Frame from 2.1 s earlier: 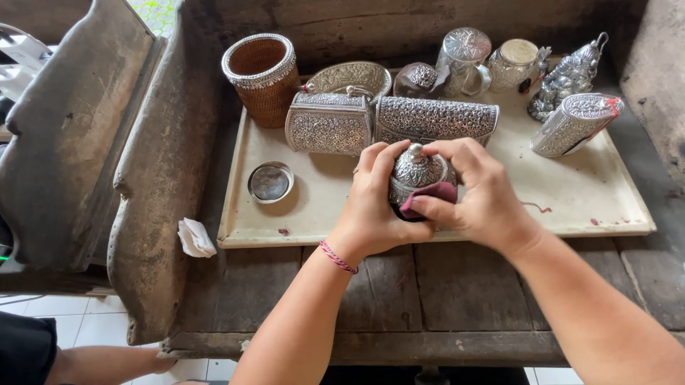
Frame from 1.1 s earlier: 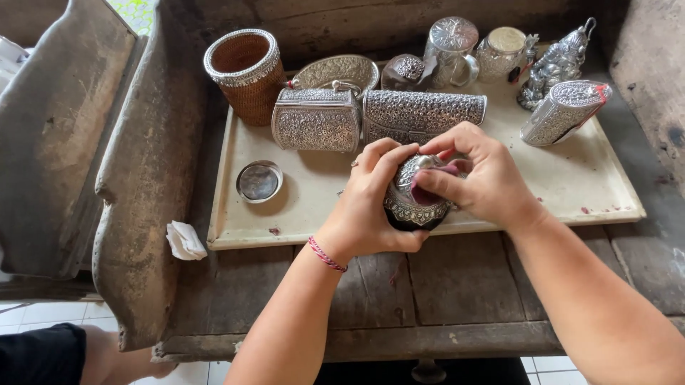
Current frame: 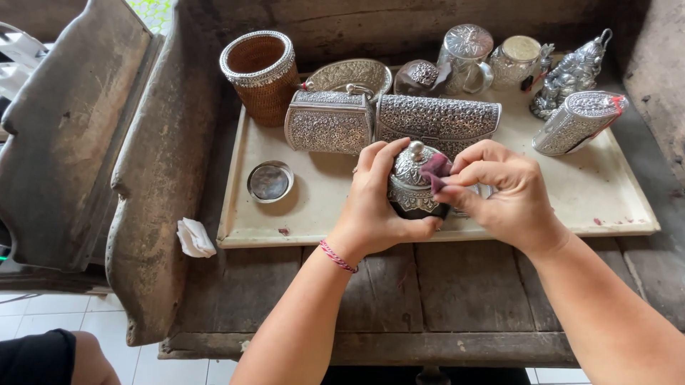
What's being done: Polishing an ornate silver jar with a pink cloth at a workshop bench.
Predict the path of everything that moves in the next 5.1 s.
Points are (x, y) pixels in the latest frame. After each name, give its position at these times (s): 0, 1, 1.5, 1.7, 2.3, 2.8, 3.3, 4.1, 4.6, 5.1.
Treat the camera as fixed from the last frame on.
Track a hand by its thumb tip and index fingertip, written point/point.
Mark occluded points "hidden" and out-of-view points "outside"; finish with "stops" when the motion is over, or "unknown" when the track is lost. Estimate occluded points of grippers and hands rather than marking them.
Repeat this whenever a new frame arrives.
ornate silver jar with domed lid: (417, 182) (427, 186) (432, 196) (432, 198) (430, 195) (425, 188) (425, 186) (431, 198) (425, 195) (415, 191)
pink polishing cloth: (437, 172) (450, 184) (458, 185) (457, 172) (442, 189) (436, 199) (434, 196) (458, 179) (456, 167) (449, 170)
left hand: (432, 226)/(407, 140) (433, 234)/(419, 143) (437, 243)/(431, 153) (437, 243)/(433, 153) (436, 240)/(431, 152) (426, 232)/(419, 146) (426, 229)/(416, 144) (436, 246)/(434, 154) (430, 244)/(429, 154) (417, 235)/(414, 144)
right hand: (435, 190)/(445, 187) (430, 212)/(426, 144) (441, 189)/(441, 161) (439, 195)/(441, 163) (425, 220)/(431, 156) (414, 228)/(427, 148) (411, 225)/(424, 145) (437, 196)/(435, 162) (434, 189)/(439, 160) (430, 174)/(428, 145)

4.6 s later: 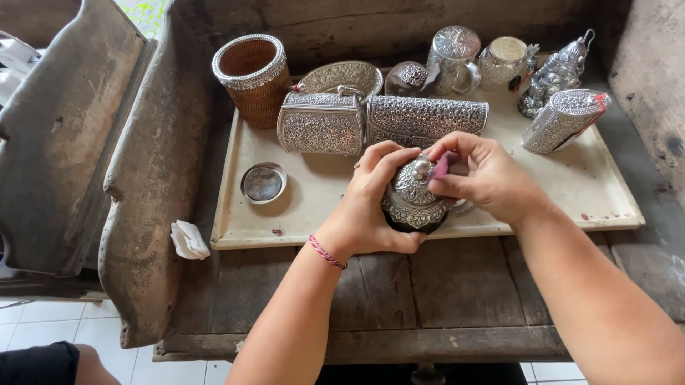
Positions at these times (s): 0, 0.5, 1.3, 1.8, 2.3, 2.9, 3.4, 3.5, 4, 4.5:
ornate silver jar with domed lid: (415, 194) (405, 190) (407, 181) (412, 184) (410, 184) (415, 192) (415, 195) (415, 195) (408, 188) (411, 187)
pink polishing cloth: (445, 166) (438, 168) (418, 191) (423, 186) (434, 184) (433, 188) (438, 192) (443, 193) (435, 206) (432, 211)
left hand: (421, 242)/(418, 153) (408, 233)/(403, 144) (407, 226)/(398, 139) (415, 231)/(406, 144) (418, 228)/(402, 142) (430, 239)/(415, 151) (428, 240)/(416, 150) (428, 240)/(416, 152) (419, 230)/(406, 149) (421, 235)/(405, 148)
right hand: (425, 188)/(429, 159) (419, 173)/(418, 145) (395, 218)/(409, 140) (400, 214)/(419, 150) (412, 211)/(425, 153) (411, 207)/(416, 150) (419, 189)/(425, 155) (423, 194)/(421, 152) (410, 216)/(411, 154) (406, 224)/(408, 146)

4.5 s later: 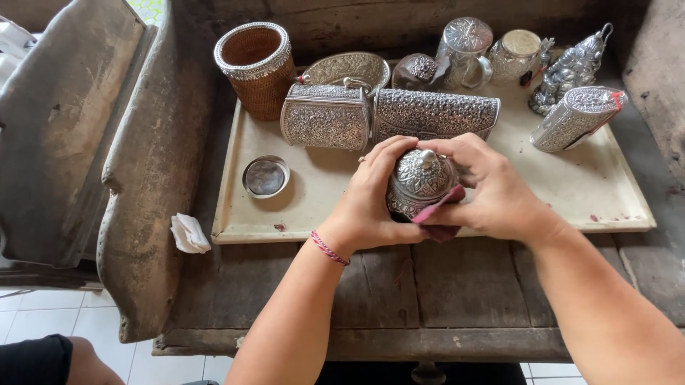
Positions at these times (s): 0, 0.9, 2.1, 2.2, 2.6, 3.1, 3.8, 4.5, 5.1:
ornate silver jar with domed lid: (421, 185) (427, 192) (422, 193) (421, 191) (417, 183) (414, 180) (419, 183) (424, 189) (432, 193)
pink polishing cloth: (441, 210) (448, 186) (444, 194) (458, 189) (431, 202) (432, 205) (452, 197) (450, 191) (445, 186)
left hand: (430, 234)/(415, 144) (432, 242)/(425, 149) (433, 241)/(423, 150) (433, 238)/(421, 149) (422, 226)/(410, 144) (421, 222)/(406, 143) (428, 228)/(412, 143) (433, 236)/(419, 145) (439, 240)/(431, 149)
right hand: (414, 223)/(418, 142) (429, 212)/(427, 146) (426, 219)/(429, 157) (438, 220)/(435, 157) (410, 222)/(415, 146) (409, 223)/(416, 141) (426, 219)/(426, 137) (429, 203)/(429, 146) (426, 189)/(436, 157)

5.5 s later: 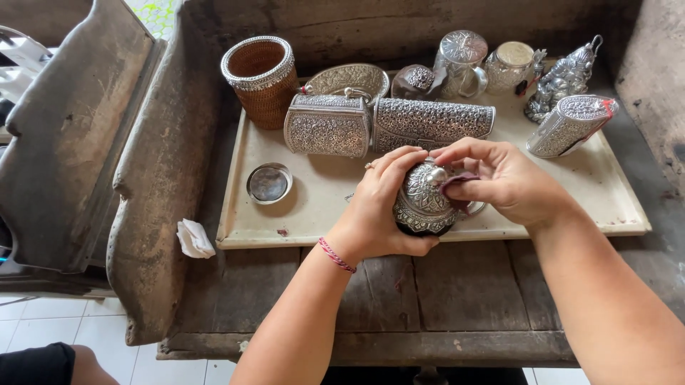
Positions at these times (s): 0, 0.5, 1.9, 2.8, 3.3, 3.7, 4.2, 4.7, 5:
ornate silver jar with domed lid: (426, 197) (420, 198) (414, 191) (413, 191) (416, 194) (418, 197) (409, 192) (419, 196) (420, 198)
pink polishing cloth: (457, 188) (454, 187) (454, 199) (454, 189) (444, 193) (446, 188) (429, 179) (440, 192) (434, 197)
left hand: (433, 246)/(426, 154) (428, 245)/(422, 156) (413, 241)/(410, 144) (426, 240)/(409, 150) (425, 244)/(415, 152) (427, 245)/(419, 156) (418, 234)/(405, 150) (426, 245)/(421, 156) (427, 244)/(423, 158)
right hand: (441, 196)/(436, 164) (437, 206)/(435, 166) (428, 229)/(419, 155) (430, 210)/(434, 158) (428, 197)/(427, 151) (424, 196)/(431, 162) (436, 190)/(429, 172) (417, 204)/(411, 156) (414, 203)/(414, 154)

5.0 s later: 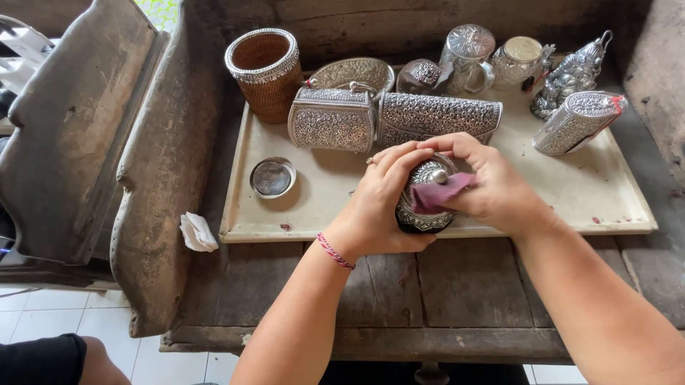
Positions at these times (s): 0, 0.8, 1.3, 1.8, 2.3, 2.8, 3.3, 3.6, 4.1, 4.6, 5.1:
ornate silver jar with domed lid: (426, 194) (418, 184) (414, 182) (418, 187) (426, 190) (423, 187) (421, 177) (419, 175) (420, 178) (416, 182) (420, 190)
pink polishing cloth: (440, 192) (457, 198) (460, 185) (454, 189) (446, 192) (455, 178) (445, 196) (427, 203) (431, 197) (442, 195) (433, 193)
left hand: (432, 240)/(430, 153) (427, 230)/(413, 142) (423, 227)/(410, 141) (426, 234)/(418, 145) (431, 237)/(424, 149) (431, 234)/(419, 144) (431, 225)/(408, 134) (432, 221)/(401, 134) (433, 223)/(405, 135) (429, 226)/(411, 139) (423, 241)/(424, 147)
right hand: (420, 198)/(421, 149) (437, 215)/(423, 144) (446, 195)/(431, 144) (440, 194)/(434, 146) (432, 197)/(428, 148) (436, 187)/(432, 147) (420, 214)/(418, 145) (411, 207)/(423, 135) (414, 203)/(426, 136) (430, 190)/(429, 141) (419, 195)/(425, 144)

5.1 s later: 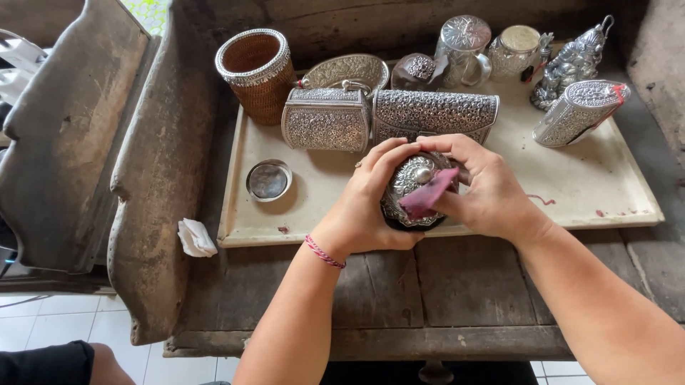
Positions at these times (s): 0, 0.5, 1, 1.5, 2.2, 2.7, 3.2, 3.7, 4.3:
ornate silver jar with domed lid: (415, 190) (417, 194) (417, 189) (413, 179) (419, 174) (422, 179) (424, 181) (420, 178) (417, 176)
pink polishing cloth: (428, 192) (438, 189) (427, 210) (431, 198) (422, 201) (452, 187) (457, 179) (457, 168) (434, 191)
left hand: (420, 242)/(418, 146) (417, 245)/(423, 152) (424, 239)/(416, 148) (427, 227)/(404, 136) (431, 222)/(398, 134) (444, 225)/(403, 143) (442, 224)/(408, 144) (432, 225)/(403, 141) (429, 223)/(398, 137)
right hand: (414, 196)/(419, 143) (423, 196)/(422, 150) (416, 209)/(414, 144) (420, 205)/(418, 132) (409, 204)/(423, 131) (439, 195)/(429, 142) (450, 190)/(435, 144) (447, 174)/(437, 145) (422, 199)/(427, 139)

